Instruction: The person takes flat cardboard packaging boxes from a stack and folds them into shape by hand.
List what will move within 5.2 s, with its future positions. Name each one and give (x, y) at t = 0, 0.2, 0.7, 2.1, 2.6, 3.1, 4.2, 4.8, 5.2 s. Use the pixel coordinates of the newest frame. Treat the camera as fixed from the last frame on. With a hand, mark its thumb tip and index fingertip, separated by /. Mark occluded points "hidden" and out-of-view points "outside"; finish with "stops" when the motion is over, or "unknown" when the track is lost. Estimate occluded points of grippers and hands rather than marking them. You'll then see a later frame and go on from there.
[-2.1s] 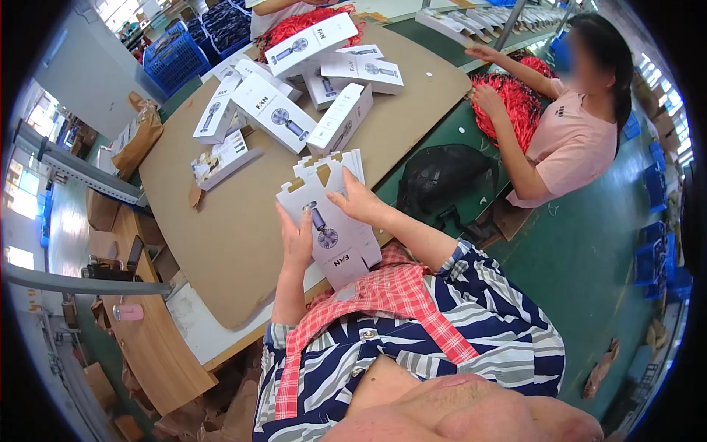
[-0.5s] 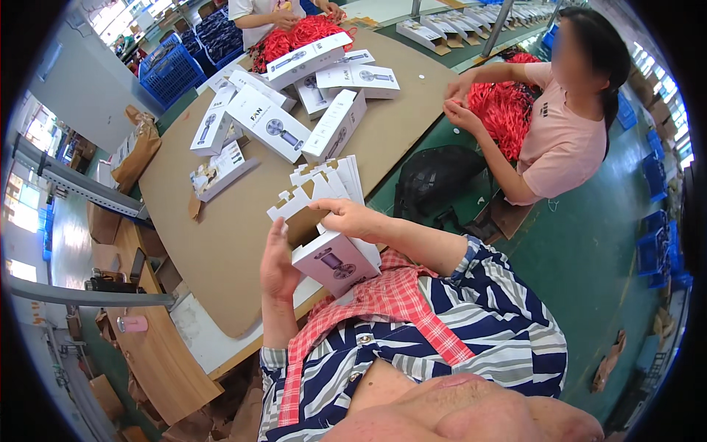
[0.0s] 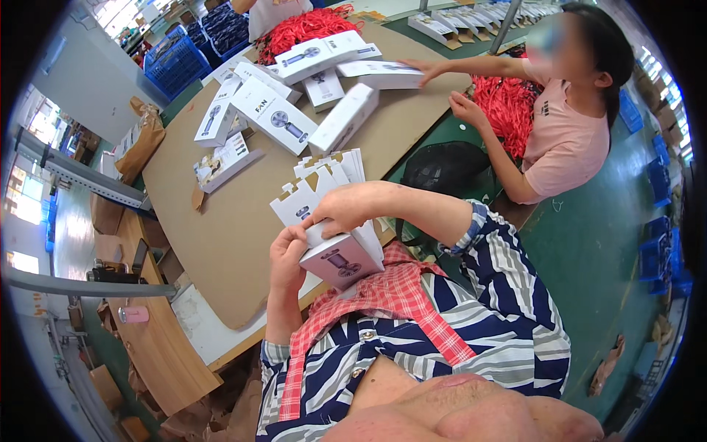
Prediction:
white fan packaging box: (340, 254) (330, 248) (369, 103) stops
white fan packaging box: (297, 207) (297, 207) (318, 236) (330, 252) (330, 257) (294, 189) (315, 72) stops
white fan packaging box: hidden hidden hidden hidden (311, 196) (311, 196) (329, 255) (331, 258) (333, 261)
left hand: (302, 242)/(306, 236) (285, 233)/(290, 220) (280, 221)/(270, 207) (294, 240)/(289, 208) (295, 244)/(297, 238) (239, 234)/(238, 220) (320, 272)/(308, 230) (289, 243)/(281, 215) (288, 247)/(287, 239)
right hand: (330, 236)/(319, 231) (320, 239)/(302, 219) (356, 177)/(363, 159) (321, 211)/(309, 203) (315, 231)/(307, 225) (317, 163)/(314, 134) (337, 241)/(301, 214) (315, 221)/(295, 211) (313, 229)/(297, 226)

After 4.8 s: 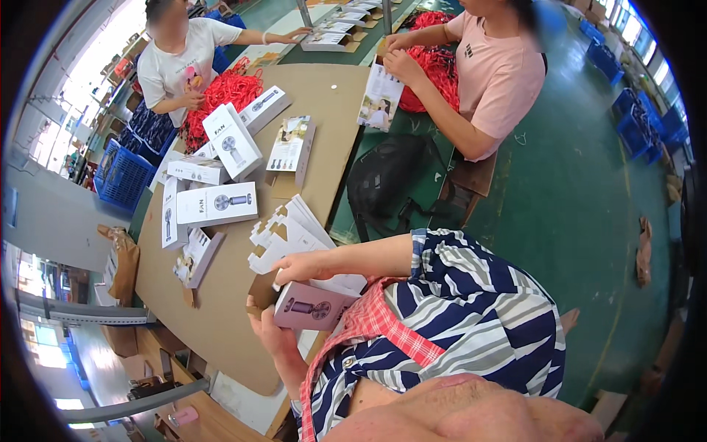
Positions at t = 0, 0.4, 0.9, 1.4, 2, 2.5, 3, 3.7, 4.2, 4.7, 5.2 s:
white fan packaging box: (309, 305) (312, 307) (306, 306) (198, 119) (193, 146) (193, 146) (193, 146) hidden hidden hidden hidden
white fan packaging box: (268, 253) (268, 253) (268, 253) (268, 253) (291, 285) (271, 308) (274, 318) (268, 339) (197, 209) (169, 190) (169, 190)
white fan packaging box: hidden hidden hidden hidden hidden (268, 265) (268, 265) (268, 265) (268, 265) (297, 279) (295, 298)
left hand: (268, 308)/(252, 288) (271, 311)/(267, 306) (260, 303)/(259, 291) (254, 292)/(246, 288) (287, 290)/(256, 289) (299, 309)/(275, 286) (279, 300)/(261, 285) (288, 292)/(287, 285) (235, 312)/(228, 302) (279, 279)/(253, 275) (291, 276)/(262, 272)
right hand: (280, 281)/(263, 278) (281, 289)/(269, 291) (289, 307)/(260, 293) (290, 230)/(294, 211) (280, 265)/(278, 221) (296, 288)/(260, 279) (271, 260)/(262, 267) (297, 280)/(287, 276) (283, 167)/(279, 166) (293, 241)/(288, 218) (277, 243)/(258, 238)

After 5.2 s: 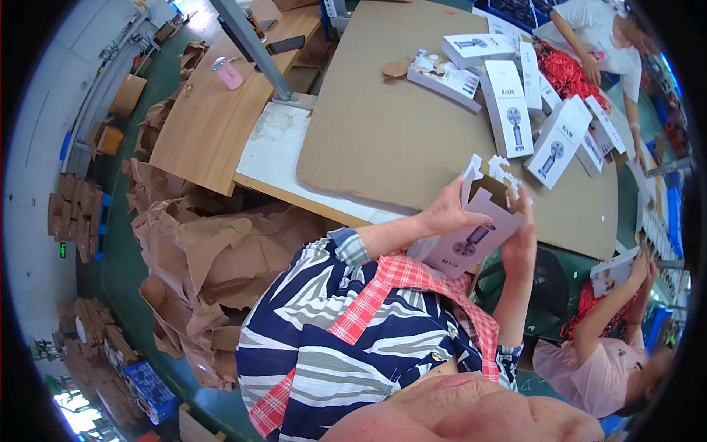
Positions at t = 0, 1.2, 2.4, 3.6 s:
white fan packaging box: (473, 234) (472, 240) (606, 174) (606, 174)
white fan packaging box: hidden (490, 180) (474, 242) (462, 249)
left hand: (488, 223)/(479, 182) (468, 208)/(482, 205) (464, 248)/(492, 214) (469, 219)/(479, 218)
right hand: (533, 220)/(526, 189) (486, 231)/(490, 203) (502, 240)/(511, 207) (496, 231)/(491, 218)

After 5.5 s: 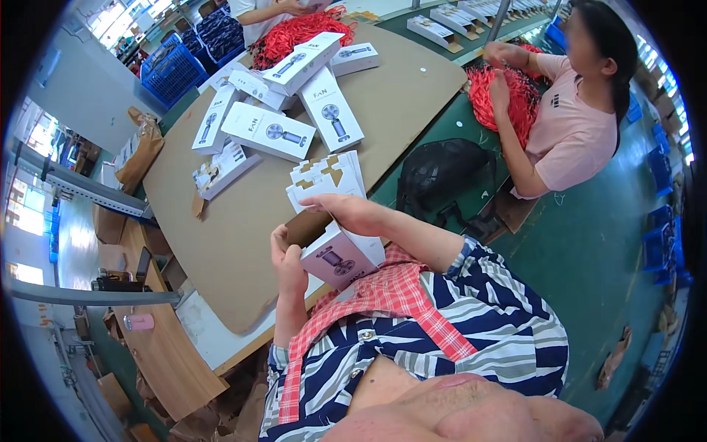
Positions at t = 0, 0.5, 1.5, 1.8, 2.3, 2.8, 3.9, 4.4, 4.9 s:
white fan packaging box: (334, 252) (335, 259) (327, 125) (327, 125) (327, 125) (327, 125) (327, 125) (327, 125) hidden
white fan packaging box: (312, 190) (312, 190) (312, 190) (335, 230) (338, 245) (347, 250) (349, 257) (317, 127) (394, 82)
white fan packaging box: hidden hidden hidden hidden hidden (324, 194) (324, 194) (324, 194) (335, 230)
left hand: (299, 245)/(292, 221) (299, 245)/(299, 236) (264, 224)/(259, 213) (309, 206)/(290, 193) (314, 264)/(300, 235) (304, 247)/(299, 224) (312, 260)/(311, 249) (241, 245)/(242, 233) (304, 195)/(285, 185)
right hand: (318, 212)/(304, 205) (322, 227)/(312, 231) (353, 168)/(361, 156) (332, 196)/(345, 175) (325, 227)/(302, 205) (316, 226)/(304, 206) (336, 248)/(320, 241) (376, 114)/(365, 108) (324, 190)/(338, 167)

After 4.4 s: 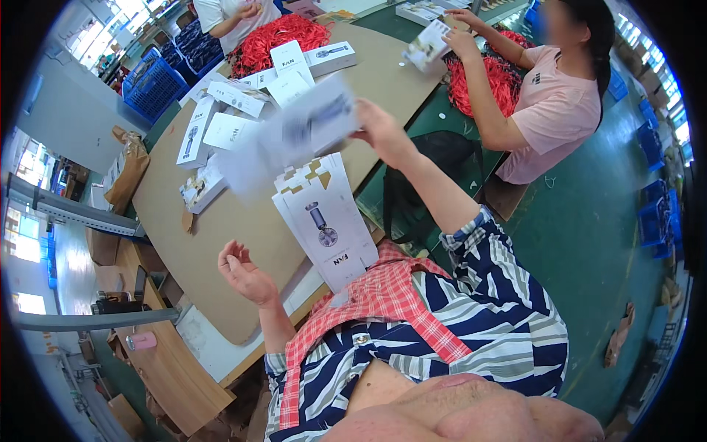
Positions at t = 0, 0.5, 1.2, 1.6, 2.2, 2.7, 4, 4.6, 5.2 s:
white fan packaging box: (289, 135) (367, 81) (367, 81) (367, 81) (367, 81) (367, 81) (367, 81) hidden hidden
white fan packaging box: (326, 230) (324, 234) (332, 251) (330, 256) (335, 262) (323, 217) (373, 58) stops
white fan packaging box: hidden hidden (295, 202) (295, 202) (295, 202) (295, 202) (321, 250) (330, 255) (339, 259)
left hand: (232, 256)/(232, 244) (292, 200)/(273, 191) (304, 241)/(288, 227) (295, 254)/(284, 234) (305, 257)/(301, 249) (264, 240)/(263, 228) (309, 239)/(289, 224) (301, 249)/(293, 222) (312, 255)/(313, 246)
right hand: (357, 112)/(346, 107) (311, 193)/(324, 168) (315, 206)/(295, 186) (318, 221)/(299, 209) (325, 245)/(321, 238) (334, 180)/(328, 159) (320, 218)/(297, 192) (322, 221)/(309, 214) (332, 241)/(316, 234)

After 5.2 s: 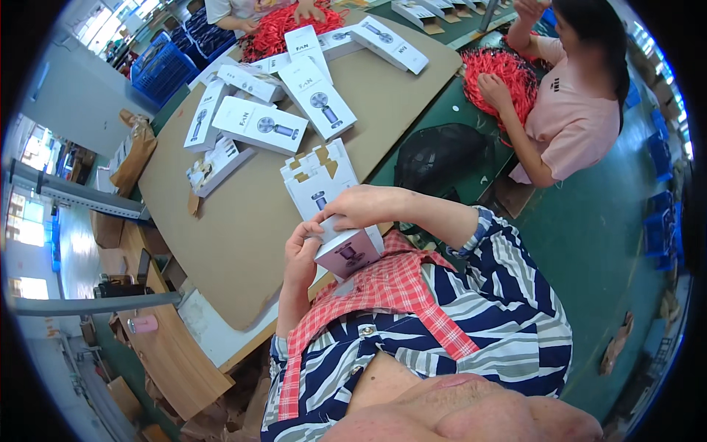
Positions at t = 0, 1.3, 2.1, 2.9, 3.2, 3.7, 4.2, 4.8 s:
white fan packaging box: (347, 248) (318, 40) stops
white fan packaging box: (317, 190) (340, 241) (336, 246) (342, 251) (322, 185) (337, 65) stops
white fan packaging box: hidden (316, 186) (316, 186) (316, 186) (316, 186) (332, 222) (319, 229) (332, 237)
left hand: (319, 242)/(321, 233) (309, 242)/(301, 222) (302, 244)/(290, 219) (309, 247)/(309, 239) (250, 232)/(249, 221) (308, 193)/(286, 183) (290, 216)/(274, 205) (322, 234)/(302, 216)
right hand: (340, 229)/(324, 221) (332, 194)/(322, 181) (325, 203)/(308, 201) (333, 244)/(316, 224) (342, 160)/(339, 127) (329, 182)/(340, 163) (328, 201)/(337, 163) (325, 212)/(311, 179)

